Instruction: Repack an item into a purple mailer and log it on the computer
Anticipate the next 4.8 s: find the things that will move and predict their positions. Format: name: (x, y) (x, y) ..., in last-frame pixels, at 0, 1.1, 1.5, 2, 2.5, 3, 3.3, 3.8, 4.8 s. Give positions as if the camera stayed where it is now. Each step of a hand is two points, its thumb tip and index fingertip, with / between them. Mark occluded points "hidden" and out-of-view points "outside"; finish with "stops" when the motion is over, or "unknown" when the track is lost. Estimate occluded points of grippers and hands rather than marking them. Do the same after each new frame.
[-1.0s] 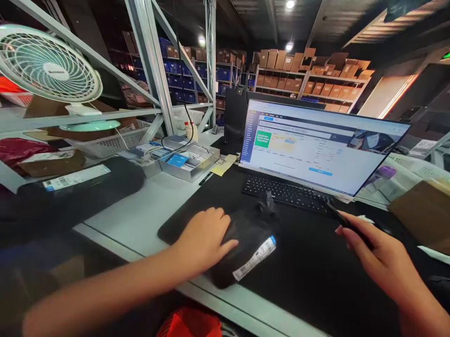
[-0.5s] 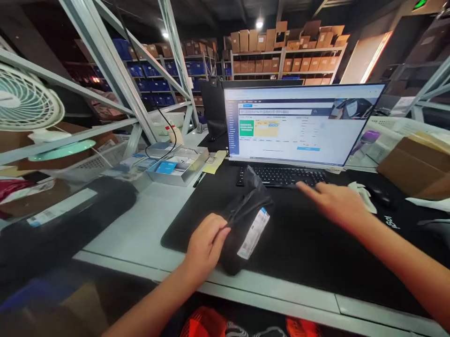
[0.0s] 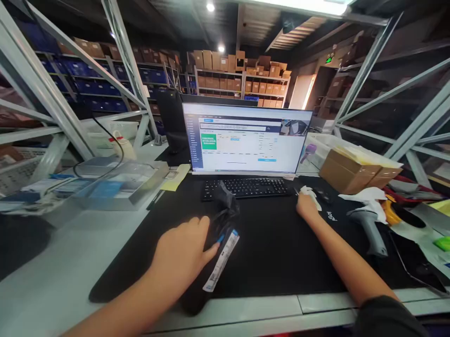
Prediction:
black plastic mailer bag: (214, 245) (194, 256) (201, 254) (205, 275) (220, 280) (222, 282) (222, 280) (218, 302) (221, 305)
blue and black product box: hidden (201, 246) (206, 247) (212, 260) (220, 253) (226, 243) (224, 246) (218, 271) (213, 283)
slim black utility knife: (297, 193) (297, 202) stops
left hand: (212, 241)/(201, 237) (162, 229)/(165, 225) (183, 227)/(191, 215) (164, 231)/(174, 218) (198, 230)/(214, 204) (211, 228)/(219, 220) (200, 237)/(205, 224) (188, 333)/outside outside/(200, 324)
right hand: (292, 198)/(295, 193) (215, 275)/(226, 279) (183, 300)/(205, 278) (228, 316)/(251, 315) (229, 233)/(225, 219) (243, 223)/(234, 219) (248, 232)/(225, 212) (246, 249)/(208, 234) (239, 314)/(194, 260)

